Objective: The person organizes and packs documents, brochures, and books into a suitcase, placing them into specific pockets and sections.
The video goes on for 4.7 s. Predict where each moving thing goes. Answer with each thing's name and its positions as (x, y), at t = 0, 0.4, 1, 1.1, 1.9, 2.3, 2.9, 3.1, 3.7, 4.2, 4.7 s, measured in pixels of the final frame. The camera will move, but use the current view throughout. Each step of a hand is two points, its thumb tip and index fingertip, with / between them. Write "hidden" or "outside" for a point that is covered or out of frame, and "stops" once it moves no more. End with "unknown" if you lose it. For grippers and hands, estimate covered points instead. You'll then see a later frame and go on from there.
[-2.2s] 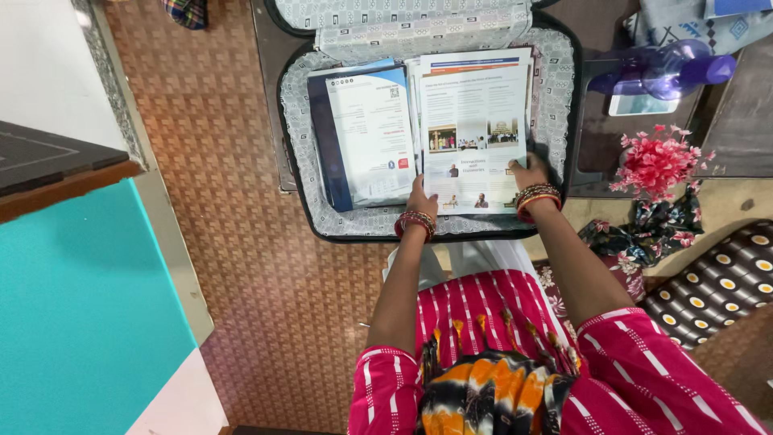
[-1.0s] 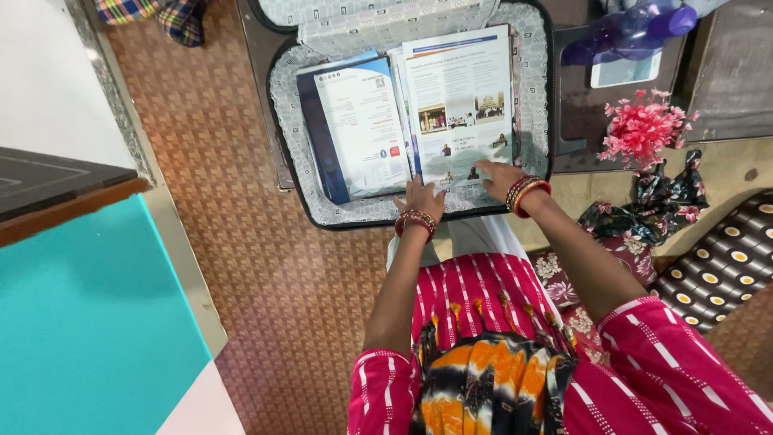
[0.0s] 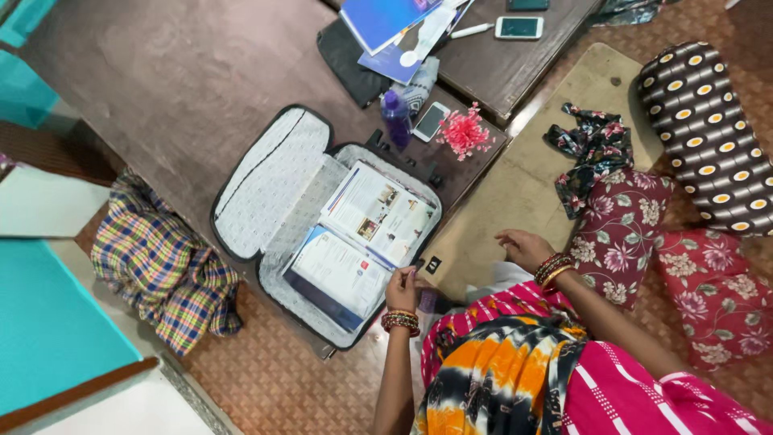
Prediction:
left hand: (411, 273)/(413, 270) (540, 216)/(540, 223) (625, 142)/(621, 148) (634, 115)/(630, 120) outside outside outside outside (570, 11)/(554, 7) (536, 42)/(533, 51) (545, 36)/(550, 41)
right hand: (507, 247)/(498, 235) (623, 223)/(614, 209) (698, 167)/(691, 159) (702, 147)/(693, 142) outside outside outside outside (568, 9)/(573, 8) outside (591, 34)/(589, 36)

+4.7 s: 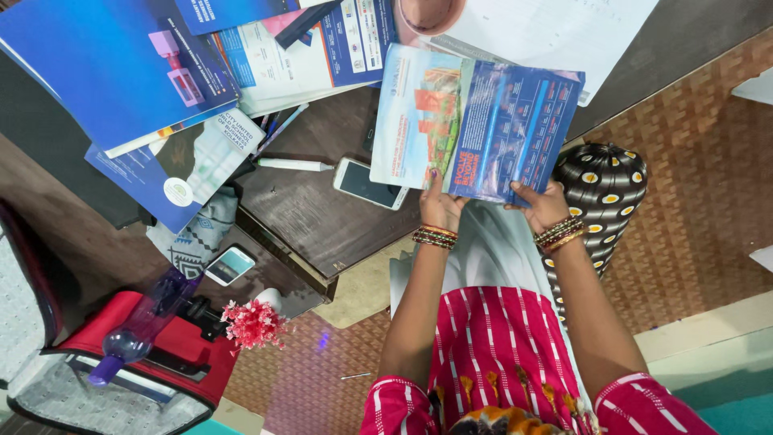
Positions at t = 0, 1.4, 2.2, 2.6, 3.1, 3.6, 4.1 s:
blue Sparsh brochure with orange building: (473, 127) (442, 138) outside outside outside (556, 14) (561, 108)
white printed sheet with grey stripe: (556, 30) outside outside outside outside outside (501, 28)
left hand: (436, 170)/(450, 162) (440, 184)/(444, 175) (568, 112)/(556, 93) (550, 71)/(505, 66) (551, 48)/(491, 60) (540, 79)/(534, 71) (532, 138)/(533, 132)
right hand: (518, 184)/(517, 176) (536, 61)/outside outside outside outside outside (628, 60)/(622, 18)

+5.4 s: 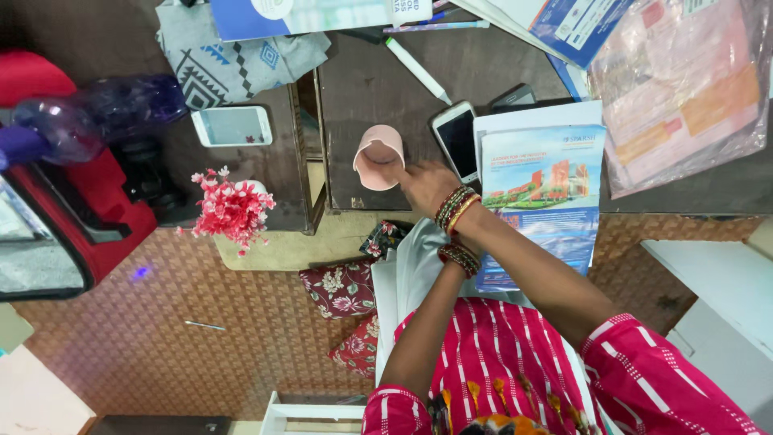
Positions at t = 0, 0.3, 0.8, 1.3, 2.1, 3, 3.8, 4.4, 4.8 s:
blue Sparsh brochure with orange building: (540, 208) (497, 203) (481, 183) (477, 181) (485, 204) (502, 188) (677, 198) (657, 157) (652, 156)
white printed sheet with grey stripe: (537, 116) (501, 111) (476, 104) (468, 102) (440, 141) (497, 111) outside (759, 76) (745, 69)
pink pen cup: (379, 158) (409, 159) stops
white and blue brochures with gear diagram: (550, 24) (550, 24) (550, 24) (540, 43) (591, 102) (669, 125) outside (664, 79) (656, 83)
left hand: (489, 217)/(488, 208) (463, 215)/(465, 209) (451, 200)/(450, 193) (449, 199)/(448, 192) (459, 215)/(455, 207) (475, 209)/(471, 202) (606, 189)/(609, 169) (587, 170)/(575, 136) (584, 168)/(570, 138)
right hand: (411, 185)/(401, 170) (538, 157)/(533, 133) (578, 144)/(593, 122) (571, 84)/(573, 88) (611, 162)/(614, 152) (662, 169)/(716, 147) (754, 222)/(735, 186) (687, 161)/(697, 156) (689, 159)/(717, 141)

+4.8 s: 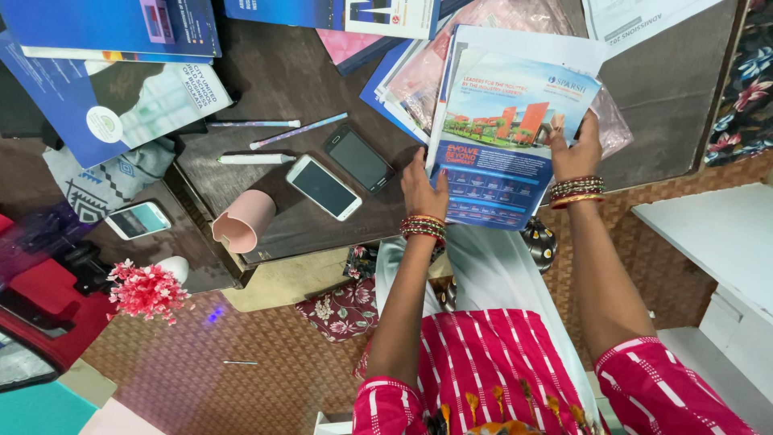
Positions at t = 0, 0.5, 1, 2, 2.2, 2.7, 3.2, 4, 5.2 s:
blue Sparsh brochure with orange building: (510, 143) (521, 160) (492, 182) (478, 172) (483, 175) (481, 170) (466, 191) (487, 222) (464, 163)
white printed sheet with grey stripe: (531, 43) (528, 50) (468, 77) (430, 103) (434, 102) (422, 106) hidden hidden (430, 97)
white and blue brochures with gear diagram: (444, 85) (465, 93) (414, 160) hidden hidden hidden hidden hidden hidden
MBA brochure with lighthouse: (332, 16) (332, 16) (332, 16) (332, 16) (359, 56) (360, 71) (450, 95) (455, 122) (562, 98)
left hand: (443, 172)/(418, 147) (488, 163)/(479, 137) (452, 190)/(446, 176) (443, 193)/(436, 188) (447, 195)/(439, 192) (445, 191)/(436, 187) stops
right hand: (556, 133)/(576, 108) (546, 137)/(572, 95) (527, 171)/(534, 132) (460, 71)/(469, 30) (461, 48)/(480, 29) (512, 104)/(519, 92) (523, 177)/(531, 163) (516, 215)/(521, 214) (623, 146)/(629, 131)

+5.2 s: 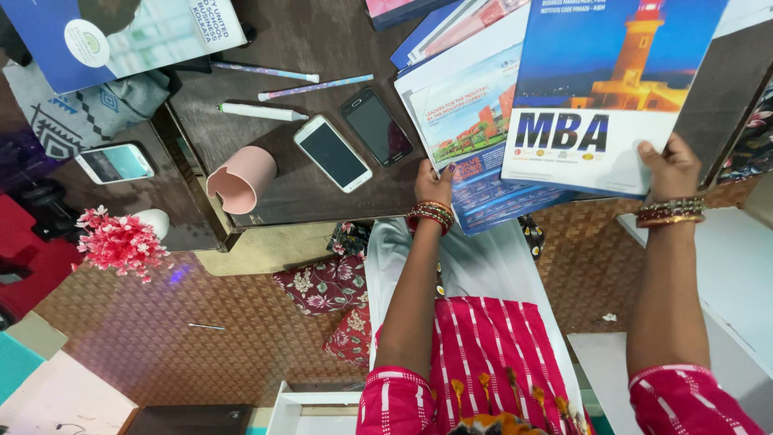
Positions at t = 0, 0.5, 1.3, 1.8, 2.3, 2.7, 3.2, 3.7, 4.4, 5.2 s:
blue Sparsh brochure with orange building: (477, 143) (481, 151) (545, 286) (487, 249) (527, 338) outside outside outside outside outside
white printed sheet with grey stripe: (453, 68) (446, 69) (453, 106) (458, 134) (425, 61) hidden outside outside outside outside
white and blue brochures with gear diagram: hidden hidden (533, 258) (443, 217) (208, 109) hidden hidden hidden outside outside
MBA brochure with lighthouse: (610, 85) (601, 80) outside outside outside outside outside hidden hidden hidden
left hand: (453, 167)/(444, 159) (447, 186)/(437, 170) (453, 259)/(450, 243) (417, 230)/(417, 215) (399, 351)/(380, 310) outside outside outside outside outside
right hand: (641, 145)/(648, 130) (579, 142)/(596, 106) (567, 248)/(558, 224) (543, 223)/(549, 195) (676, 323)/(717, 234) outside outside outside outside outside

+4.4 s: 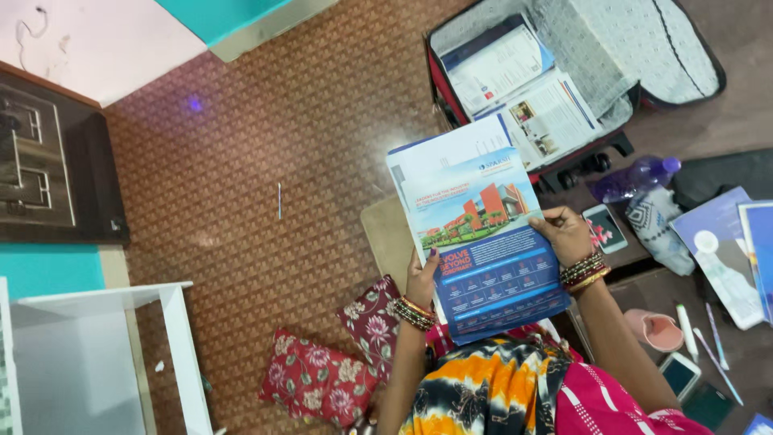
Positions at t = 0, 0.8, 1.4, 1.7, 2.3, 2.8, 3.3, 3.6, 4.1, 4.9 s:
blue Sparsh brochure with orange building: (486, 244) (429, 81) (435, 32) (432, 13) outside (470, 40) (497, 83) (503, 84) (505, 91) (547, 45)
white printed sheet with grey stripe: (449, 151) outside outside outside outside outside outside outside outside (503, 29)
white and blue brochures with gear diagram: (396, 175) (371, 20) outside outside outside outside outside outside outside outside
left hand: (435, 250)/(436, 234) (372, 69)/(386, 69) outside/(397, 0) outside outside outside outside outside outside outside
right hand: (533, 220)/(540, 216) (484, 70)/(488, 74) (484, 40)/(485, 45) (467, 35)/(476, 37) (466, 3)/(472, 3) (499, 47)/(502, 49) (524, 97)/(530, 94) (529, 93)/(531, 93) (516, 108)/(529, 115) (509, 48)/(511, 48)

